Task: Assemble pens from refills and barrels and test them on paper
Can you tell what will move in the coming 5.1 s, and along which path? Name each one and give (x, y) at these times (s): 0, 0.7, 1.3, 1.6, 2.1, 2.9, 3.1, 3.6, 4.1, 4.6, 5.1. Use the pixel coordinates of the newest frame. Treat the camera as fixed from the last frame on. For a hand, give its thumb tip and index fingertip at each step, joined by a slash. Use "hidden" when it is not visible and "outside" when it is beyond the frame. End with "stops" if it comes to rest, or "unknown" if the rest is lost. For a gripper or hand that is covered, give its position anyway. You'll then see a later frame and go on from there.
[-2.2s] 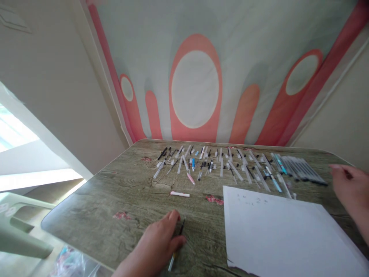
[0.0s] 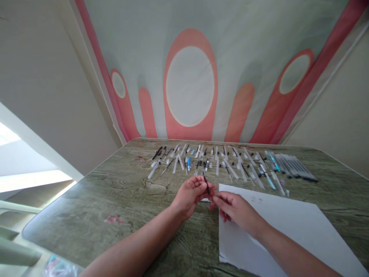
black ink refill: (207, 186) (214, 186) (217, 186) (217, 186) (217, 184) (214, 185) (213, 186) (212, 188) stops
translucent pink front barrel: hidden hidden (197, 180) (196, 180) (192, 173) (193, 176) (193, 177) (196, 180) stops
left hand: (209, 185)/(207, 183) (198, 198)/(202, 196) (199, 185)/(200, 179) (199, 184)/(198, 178) (188, 175)/(190, 169) (191, 176)/(193, 172) (191, 175)/(192, 172) (194, 179)/(195, 175) (194, 180)/(196, 175) (194, 179)/(195, 173) (196, 181)/(197, 176)
right hand: (214, 199)/(211, 206) (221, 196)/(221, 198) (224, 192)/(221, 189) (225, 192)/(222, 190) (227, 191)/(224, 187) (226, 192)/(222, 189) (226, 193)/(221, 190) (223, 196)/(220, 192) stops

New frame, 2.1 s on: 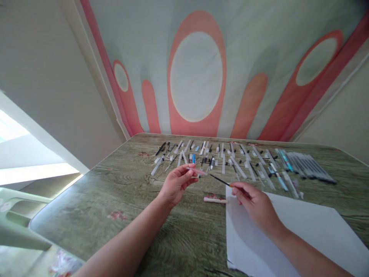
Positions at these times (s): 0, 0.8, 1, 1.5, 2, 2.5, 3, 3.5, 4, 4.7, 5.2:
black ink refill: (224, 182) (220, 184) (220, 184) (219, 187) (219, 187) (219, 187) (218, 188) (220, 189) (211, 169) (208, 177) (212, 179)
translucent pink front barrel: (198, 171) (198, 174) (198, 174) (202, 178) (202, 178) (202, 177) (203, 178) (209, 184) (201, 173) (202, 178) (203, 179)
white rear barrel with pink clip: (214, 200) (214, 200) (214, 200) (214, 200) (214, 200) (214, 200) (214, 200) (214, 200) (216, 200) (243, 178) (242, 180)
left hand: (193, 172)/(195, 166) (197, 174)/(198, 170) (196, 173)/(197, 169) (199, 177)/(201, 173) (200, 178)/(201, 172) (199, 177)/(200, 170) (202, 180)/(203, 173) (206, 185)/(207, 182) (198, 178)/(199, 174) (200, 180)/(200, 178) (201, 181)/(200, 178)
right hand: (235, 190)/(231, 186) (234, 192)/(229, 189) (233, 193)/(228, 190) (230, 196)/(227, 192) (230, 197)/(227, 193) (231, 197)/(227, 193) (230, 197)/(226, 194) (229, 196)/(228, 196) (223, 202)/(219, 192) (243, 180)/(243, 177) (240, 182)/(240, 178)

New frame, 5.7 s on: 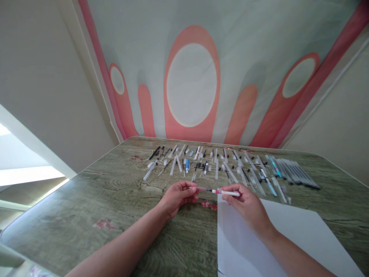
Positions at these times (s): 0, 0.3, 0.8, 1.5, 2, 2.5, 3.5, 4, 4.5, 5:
translucent pink front barrel: (200, 189) (201, 190) (201, 192) (202, 192) (200, 191) (203, 193) (201, 193) (201, 194) (202, 194) (206, 199)
white rear barrel with pink clip: (227, 192) (225, 194) (224, 196) (223, 198) (213, 216) (213, 217) (212, 219) (212, 220) (217, 219) (223, 190)
left hand: (196, 189)/(196, 187) (197, 189)/(198, 190) (197, 189)/(198, 194) (198, 190)/(198, 187) (197, 189)/(200, 182) (199, 189)/(204, 187) (204, 195)/(204, 192) (204, 195)/(204, 193) (203, 194)/(205, 192) (202, 197)/(210, 203)
right hand: (225, 195)/(225, 191) (224, 197)/(224, 194) (223, 198)/(223, 195) (223, 198)/(222, 199) (211, 214)/(214, 224) (211, 212)/(209, 222) (209, 215)/(214, 225) (209, 218)/(215, 226) (214, 211)/(213, 220) (235, 187)/(228, 183)

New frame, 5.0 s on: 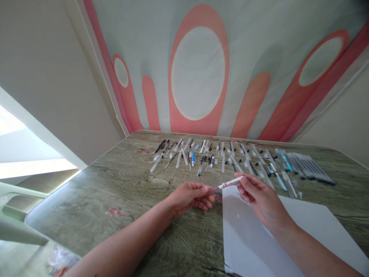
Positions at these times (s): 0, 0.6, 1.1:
translucent pink front barrel: (213, 191) (224, 217) (229, 211)
white rear barrel with pink clip: (231, 182) (237, 192) (238, 192)
left hand: (209, 189)/(217, 194) (224, 217)/(236, 223) (233, 219)/(237, 219)

